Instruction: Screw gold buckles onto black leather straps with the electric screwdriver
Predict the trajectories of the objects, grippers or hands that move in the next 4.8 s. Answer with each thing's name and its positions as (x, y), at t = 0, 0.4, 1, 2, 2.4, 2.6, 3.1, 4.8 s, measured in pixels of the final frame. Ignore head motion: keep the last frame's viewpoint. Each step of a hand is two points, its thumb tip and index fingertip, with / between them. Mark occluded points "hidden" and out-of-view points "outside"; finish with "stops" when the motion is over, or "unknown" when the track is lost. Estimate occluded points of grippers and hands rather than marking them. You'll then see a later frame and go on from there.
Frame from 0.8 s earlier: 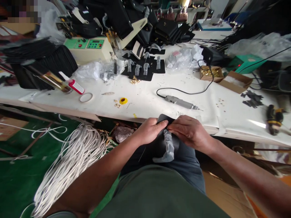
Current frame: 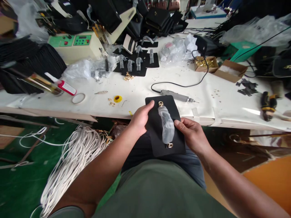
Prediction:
black leather panel with wrapped handle and gold buckles: (165, 126) (164, 119) (159, 114) (163, 122) (162, 121) (161, 120) (159, 113) hidden
black leather panel with wrapped handle and striped beige back: (152, 60) (152, 60) (152, 60) (152, 60) (152, 60) (152, 60) (152, 60) (142, 50)
left hand: (157, 101)/(162, 105) (163, 117)/(166, 118) (161, 117)/(161, 123) (170, 139)/(165, 133) (166, 138)/(162, 131) (164, 137)/(163, 129) (164, 132)/(162, 126) unknown
right hand: (176, 120)/(178, 126) (180, 117)/(183, 111) (168, 134)/(167, 128) (168, 136)/(168, 131) (168, 135)/(166, 131) (167, 134)/(168, 132) (167, 133)/(166, 129) (148, 57)/(152, 55)

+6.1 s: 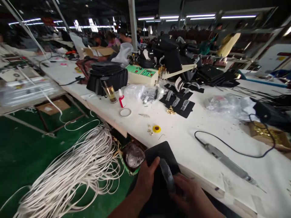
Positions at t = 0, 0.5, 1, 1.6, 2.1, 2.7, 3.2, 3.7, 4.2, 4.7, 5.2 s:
black leather panel with wrapped handle and striped beige back: (164, 173) (138, 170) (141, 167) (142, 168) (150, 165) (171, 174) (174, 177) (177, 174) (187, 183) (203, 202) (206, 192)
small gold buckle: hidden (153, 135) (156, 139) (158, 137) (155, 165) (174, 175) (178, 179) (183, 177) hidden hidden hidden
left hand: (159, 155)/(161, 155) (134, 159)/(135, 157) (138, 158)/(140, 157) (139, 160)/(141, 158) (149, 166)/(149, 166) (169, 179)/(169, 174) (176, 187)/(177, 179) (179, 191)/(181, 179) (193, 208)/(192, 178) (201, 181)/(201, 168) (212, 181)/(202, 170)
right hand: (173, 189)/(168, 182) (153, 137)/(151, 133) (157, 142)/(158, 141) (158, 138)/(157, 137) (156, 167)/(154, 166) (177, 180)/(174, 178) (180, 180)/(178, 184) (184, 181)/(183, 183) (190, 202)/(191, 181) (215, 182)/(214, 192) (218, 179)/(214, 183)

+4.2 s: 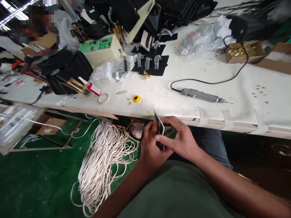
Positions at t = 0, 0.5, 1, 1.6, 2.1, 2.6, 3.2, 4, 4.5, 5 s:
black leather panel with wrapped handle and striped beige back: (160, 127) (177, 133) (178, 126) (183, 131) (186, 133) (183, 134) (180, 133) (175, 133) (176, 130) (177, 125)
left hand: (168, 140)/(159, 121) (170, 120)/(169, 111) (178, 116)/(173, 113) (183, 117)/(182, 115) (185, 118)/(183, 116) (184, 116)/(184, 113) (182, 114)/(182, 111) (180, 111)/(183, 109) (180, 111)/(181, 109) (179, 111)/(180, 109)
right hand: (157, 137)/(158, 123) (179, 115)/(181, 122) (183, 113)/(182, 117) (186, 116)/(190, 120) (187, 116)/(191, 122) (188, 114)/(190, 116) (186, 111)/(192, 113) (185, 109)/(185, 111) (244, 98)/(240, 101) (270, 85)/(266, 86)

